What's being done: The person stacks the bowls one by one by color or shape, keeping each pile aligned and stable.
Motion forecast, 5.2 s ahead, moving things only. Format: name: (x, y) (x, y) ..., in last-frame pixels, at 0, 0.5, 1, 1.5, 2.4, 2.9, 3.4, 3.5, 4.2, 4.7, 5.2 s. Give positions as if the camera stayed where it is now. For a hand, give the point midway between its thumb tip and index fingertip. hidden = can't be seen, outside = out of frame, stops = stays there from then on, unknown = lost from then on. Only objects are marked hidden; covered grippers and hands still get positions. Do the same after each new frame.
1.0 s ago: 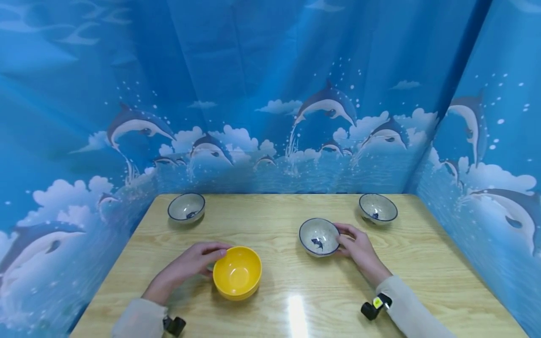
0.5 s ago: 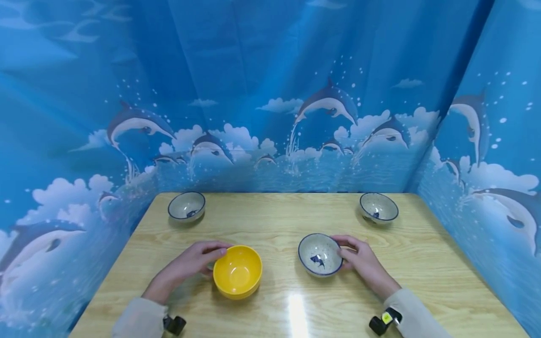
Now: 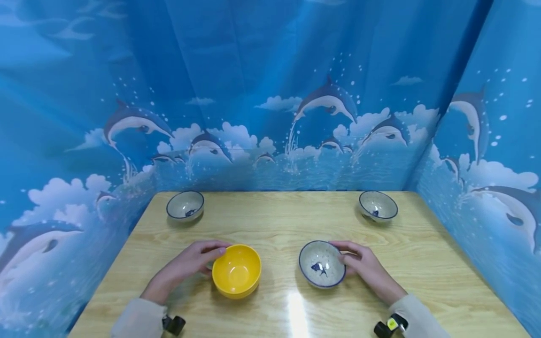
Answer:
left hand: (228, 248) (229, 248) (229, 248) (229, 248) (216, 237) (199, 222) (181, 210) (178, 208) (170, 206) stops

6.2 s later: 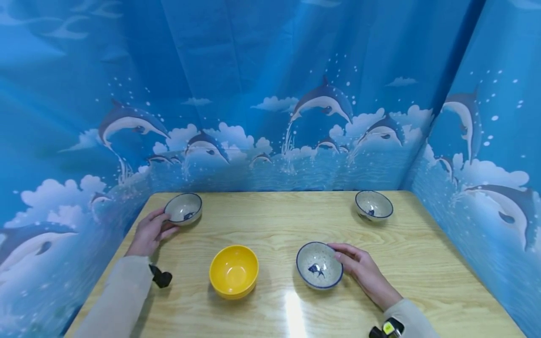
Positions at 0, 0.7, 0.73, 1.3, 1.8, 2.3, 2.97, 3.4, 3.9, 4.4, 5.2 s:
blue-rimmed ceramic fish bowl: (320, 266) (319, 266) (319, 266) (320, 266) (320, 266) (320, 266) (320, 268) (320, 273) (321, 279) (321, 282) (321, 284)
blue-rimmed ceramic fish bowl: (183, 209) (203, 208) (205, 208) (227, 209) (245, 212) (269, 221) (300, 235) (312, 243) (316, 249) (319, 256) (320, 260)
left hand: (165, 212) (186, 207) (188, 207) (211, 204) (230, 205) (255, 209) (287, 222) (297, 230) (302, 235) (305, 240) (307, 244)

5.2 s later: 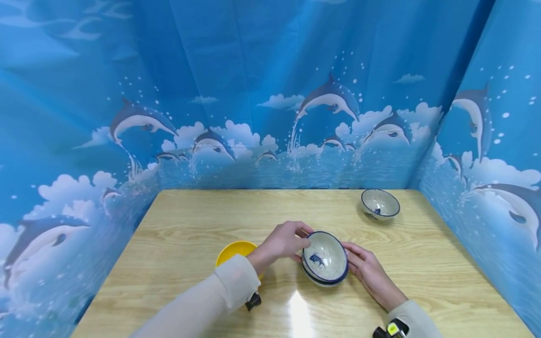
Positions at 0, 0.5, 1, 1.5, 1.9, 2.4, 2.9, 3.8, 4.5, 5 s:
right hand: (340, 248) (342, 248) (342, 248) (341, 248) (341, 248) (342, 246) (346, 237) (366, 217) (374, 214) (385, 210)

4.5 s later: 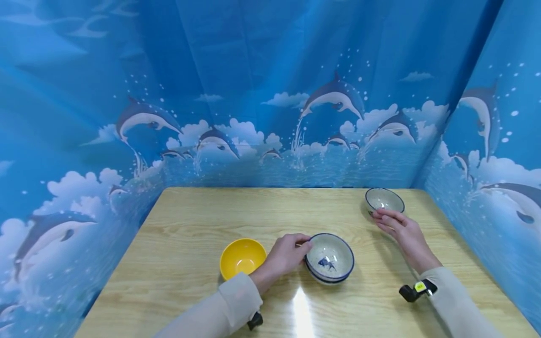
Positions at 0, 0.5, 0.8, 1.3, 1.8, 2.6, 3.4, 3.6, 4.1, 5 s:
blue-rimmed ceramic fish bowl: (385, 203) (385, 203) (385, 203) (385, 203) (385, 203) (384, 203) (383, 205) (383, 206) (381, 210) (368, 219)
right hand: (379, 213) (390, 209) (397, 209) (407, 208) (406, 203) (401, 204) (399, 205) (400, 205) (396, 207) (381, 211)

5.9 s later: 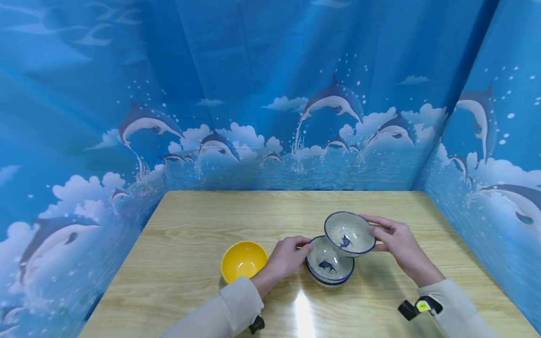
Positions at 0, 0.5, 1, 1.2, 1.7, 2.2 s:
blue-rimmed ceramic fish bowl: (329, 261) (329, 264) (328, 273) stops
blue-rimmed ceramic fish bowl: (350, 234) (346, 239) (339, 248) (337, 250) (334, 251) (332, 253)
right hand: (364, 221) (359, 223) (351, 230) (348, 231) (346, 233) (344, 236)

